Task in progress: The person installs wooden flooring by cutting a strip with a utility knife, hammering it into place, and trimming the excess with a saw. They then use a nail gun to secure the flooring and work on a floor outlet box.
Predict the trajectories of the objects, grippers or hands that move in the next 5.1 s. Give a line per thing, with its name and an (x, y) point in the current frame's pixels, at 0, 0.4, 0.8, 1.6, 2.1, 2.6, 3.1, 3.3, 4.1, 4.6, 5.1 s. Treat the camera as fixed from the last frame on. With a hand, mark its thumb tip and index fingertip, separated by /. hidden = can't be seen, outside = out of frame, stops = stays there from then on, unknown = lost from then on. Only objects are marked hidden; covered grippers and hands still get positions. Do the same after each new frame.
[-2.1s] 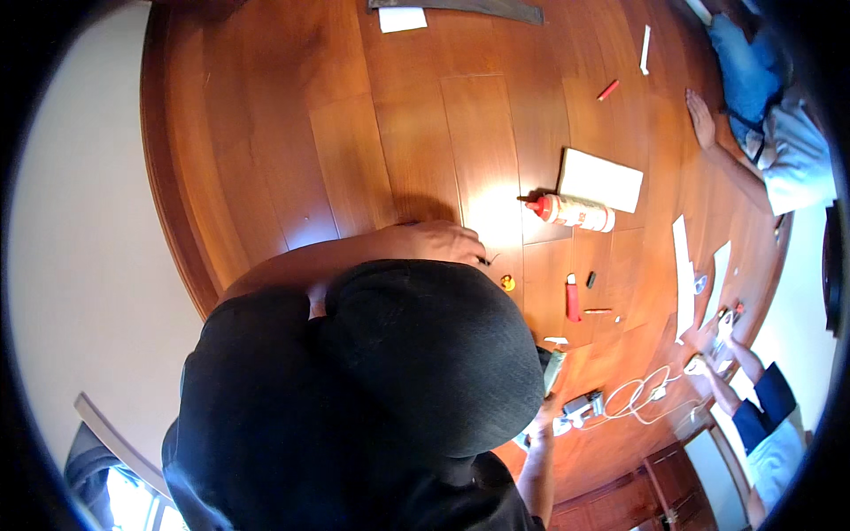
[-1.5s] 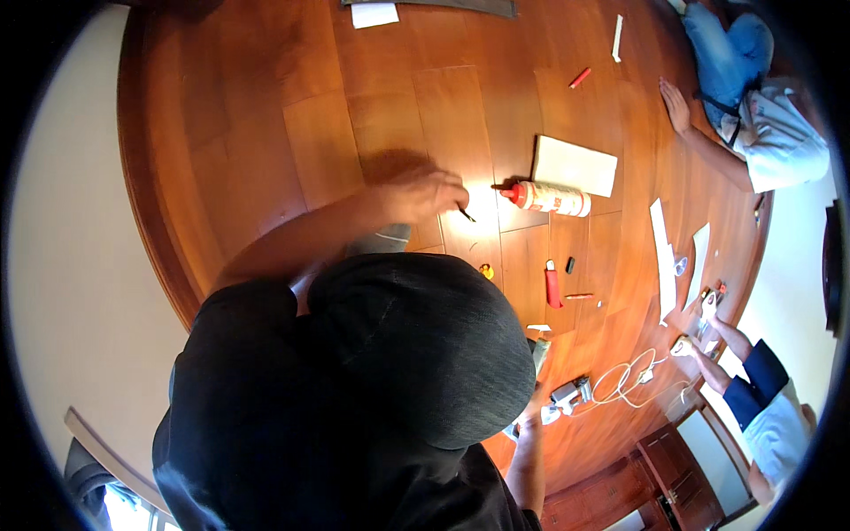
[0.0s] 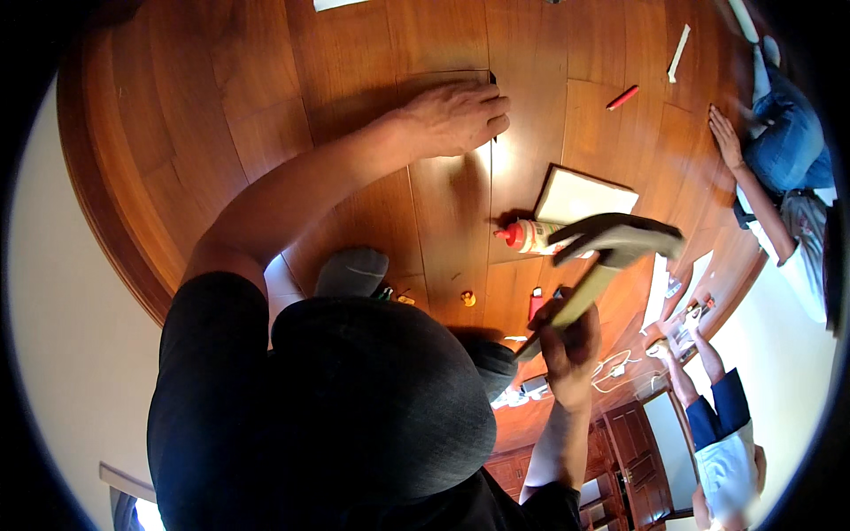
claw hammer with wooden handle: (588, 285) (571, 228) (544, 159) (537, 139) (527, 141) (526, 143) (553, 141) (543, 133) (527, 135) (533, 138) (558, 252)
right hand: (544, 333)/(573, 289) (544, 251)/(545, 235) (529, 189)/(544, 165) (522, 175)/(542, 145) (514, 176)/(531, 150) (513, 177)/(531, 147) (526, 180)/(551, 141) (526, 173)/(546, 142) (517, 167)/(541, 134) (523, 175)/(542, 144) (536, 287)/(550, 258)

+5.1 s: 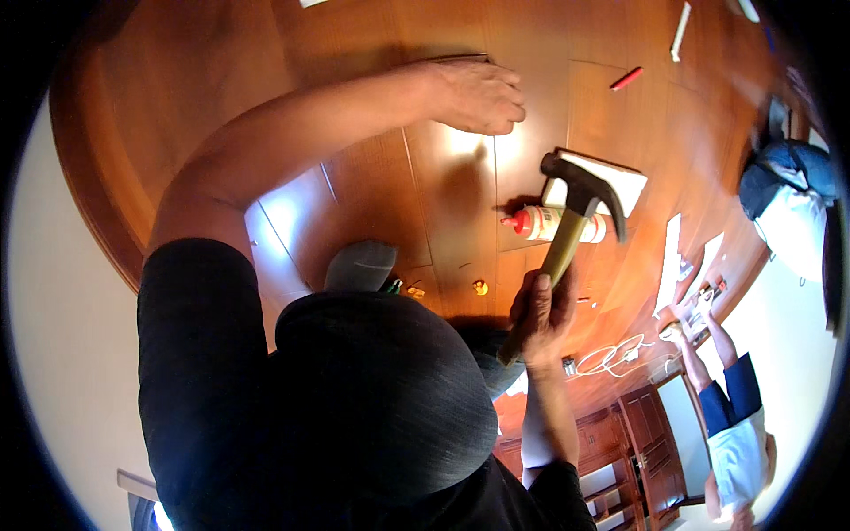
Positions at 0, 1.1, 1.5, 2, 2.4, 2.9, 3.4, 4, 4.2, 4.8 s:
claw hammer with wooden handle: (567, 239) (453, 289) (446, 265) (459, 260) stops
left hand: (493, 125)/(488, 118) (493, 78)/(503, 78) (484, 98)/(476, 94) (477, 101)/(475, 100) (472, 60)/(489, 48) (458, 70)/(454, 35) (464, 74)/(454, 35) (464, 73)/(459, 39) (462, 71)/(459, 42) (497, 64)/(495, 62)
right hand: (545, 276)/(559, 245) (459, 324)/(472, 295) (461, 297)/(475, 270) (459, 268)/(483, 247) (483, 107)/(510, 96) (503, 104)/(505, 112) (495, 121)/(499, 111) (500, 118)/(503, 117) (494, 208)/(502, 197) (462, 303)/(480, 279)

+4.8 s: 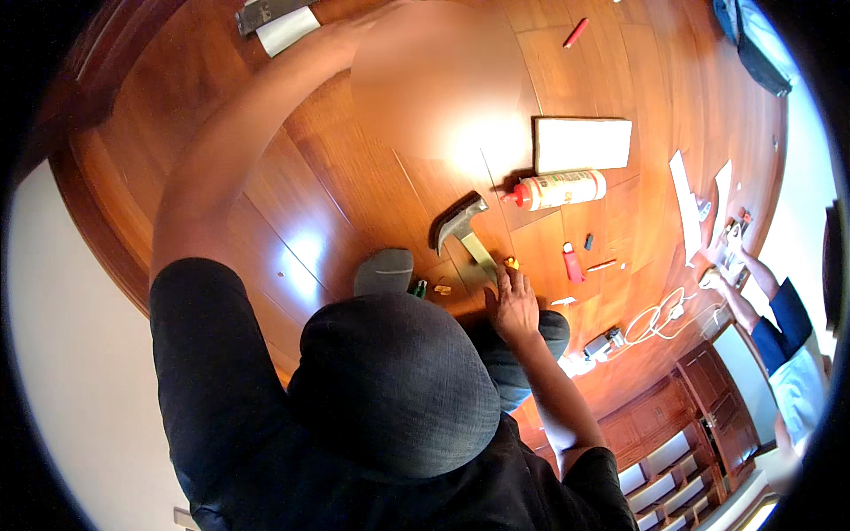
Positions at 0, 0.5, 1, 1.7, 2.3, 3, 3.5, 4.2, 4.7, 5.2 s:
dark snap-off blade: hidden (460, 60) (458, 59) (455, 57) (553, 198) (515, 270) (410, 254) (373, 243) (388, 255) (470, 297)
red utility knife: (572, 263) (572, 263) (572, 263) (572, 263) (572, 263) (572, 263) (563, 246) (597, 233) (537, 295) (458, 307)
small black knife slider: (588, 242) (588, 242) (588, 242) (588, 242) (588, 242) (588, 242) (588, 242) (589, 240) (541, 320) hidden
left hand: (447, 58)/(447, 56) (446, 62)/(455, 65) (443, 74)/(443, 73) (466, 60)/(459, 65) (523, 102)/(523, 108) (494, 295)/(498, 280) (403, 281)/(408, 252) (370, 265)/(380, 250) (384, 267)/(393, 268) (460, 293)/(458, 277)
right hand: (489, 291)/(501, 264) (509, 249)/(516, 227) (485, 268)/(491, 246) (486, 295)/(491, 276) (484, 300)/(489, 275) (518, 303)/(520, 288) (571, 268)/(577, 256) (580, 239)/(595, 234) (551, 298)/(529, 286) (437, 306)/(433, 298)

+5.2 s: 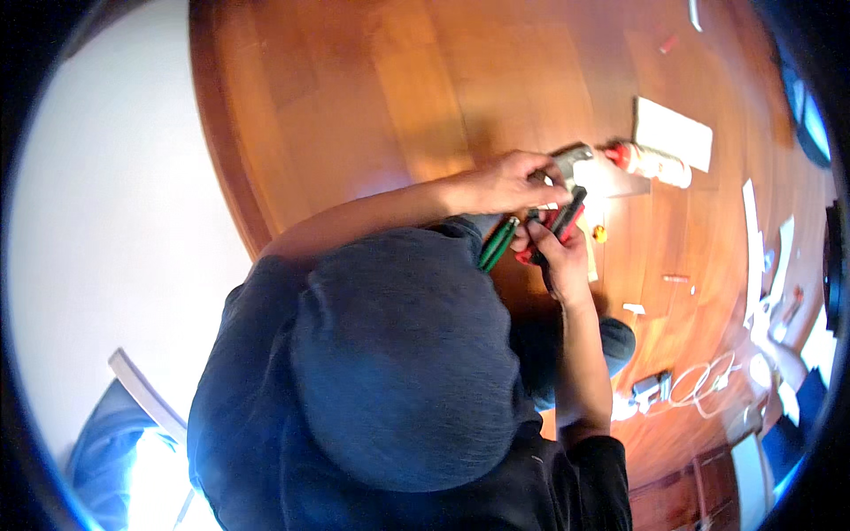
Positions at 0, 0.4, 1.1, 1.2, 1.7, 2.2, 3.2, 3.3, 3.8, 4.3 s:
dark snap-off blade: (571, 211) (563, 206) (549, 126) (546, 115) (549, 110) (562, 132) (546, 184) (542, 183) (534, 180) (530, 172)
red utility knife: (552, 231) (565, 212) (583, 206) (603, 195) (550, 150) (554, 139) (517, 86) (524, 87) (514, 94) (530, 118)
left hand: (564, 199)/(562, 192) (584, 183)/(571, 174) (571, 145)/(576, 158) (556, 131)/(575, 152) (547, 95)/(581, 109) (568, 116)/(596, 127) (502, 44)/(516, 21) (511, 46)/(529, 28) (525, 69)/(531, 57) (526, 75)/(550, 83)
right hand: (533, 223)/(530, 218) (525, 251)/(526, 242) (593, 217)/(573, 213) (610, 208)/(595, 203) (561, 185)/(562, 177) (549, 181)/(547, 164) (544, 225)/(529, 229) (539, 224)/(525, 228) (534, 219)/(523, 223) (531, 203)/(520, 212)

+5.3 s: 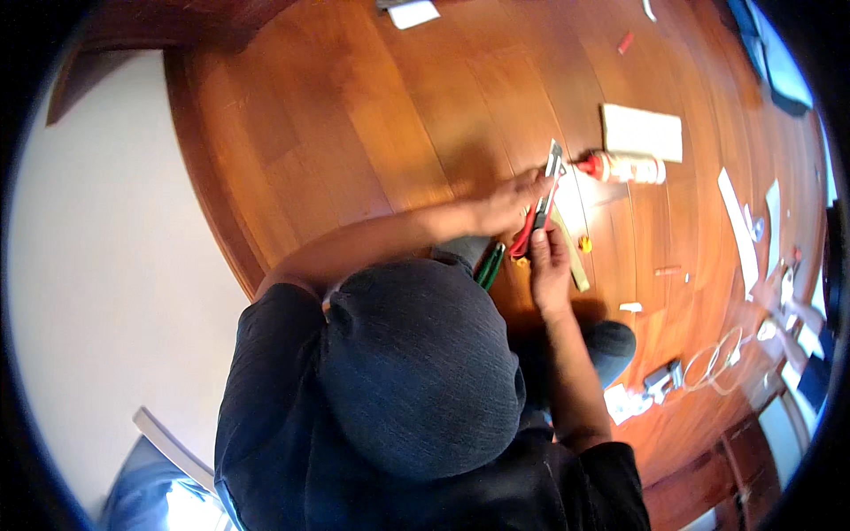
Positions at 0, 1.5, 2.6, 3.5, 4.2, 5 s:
red utility knife: (538, 206) (650, 269) stops
green utility knife: (490, 267) (490, 267) (480, 267) (627, 114) (785, 335) (794, 251)
dark snap-off blade: hidden hidden (594, 270) (690, 300) (732, 322) (786, 356)
small yellow knife slider: hidden hidden hidden hidden (725, 437) (746, 416)
left hand: (545, 176)/(549, 186) outside (516, 252)/(535, 251) (675, 206)/(667, 166) (762, 418)/(776, 371) (785, 370)/(797, 337)
right hand: (548, 230)/(539, 220) (519, 271)/(530, 269) (583, 282)/(573, 288) (675, 312)/(660, 313) (742, 386)/(740, 388) (733, 396)/(756, 365)

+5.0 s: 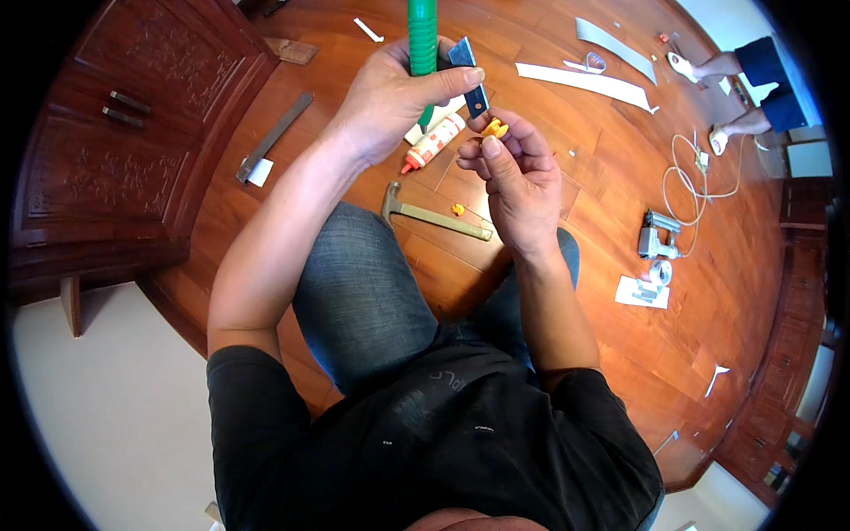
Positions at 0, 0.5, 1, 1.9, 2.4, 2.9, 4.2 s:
green utility knife: (422, 53) (437, 45) (443, 72) (453, 61) (487, 91) (485, 114) (495, 155)
dark snap-off blade: (469, 77) (477, 81) (495, 90) (481, 95) (543, 108) (540, 155) (507, 171)
small yellow knife slider: (494, 130) (484, 123) (499, 134) (487, 137) (539, 142) (555, 189) (530, 185)
left hand: (473, 79)/(465, 61) (481, 85)/(468, 76) (488, 104)/(494, 73) (491, 116)/(479, 94) (485, 119)/(483, 76) (467, 118)/(512, 84) (476, 156)/(520, 131)
right hand: (491, 143)/(490, 112) (478, 138)/(490, 104) (512, 142)/(488, 123) (483, 149)/(482, 121) (539, 153)/(532, 130) (551, 200)/(550, 181) (523, 200)/(529, 183)

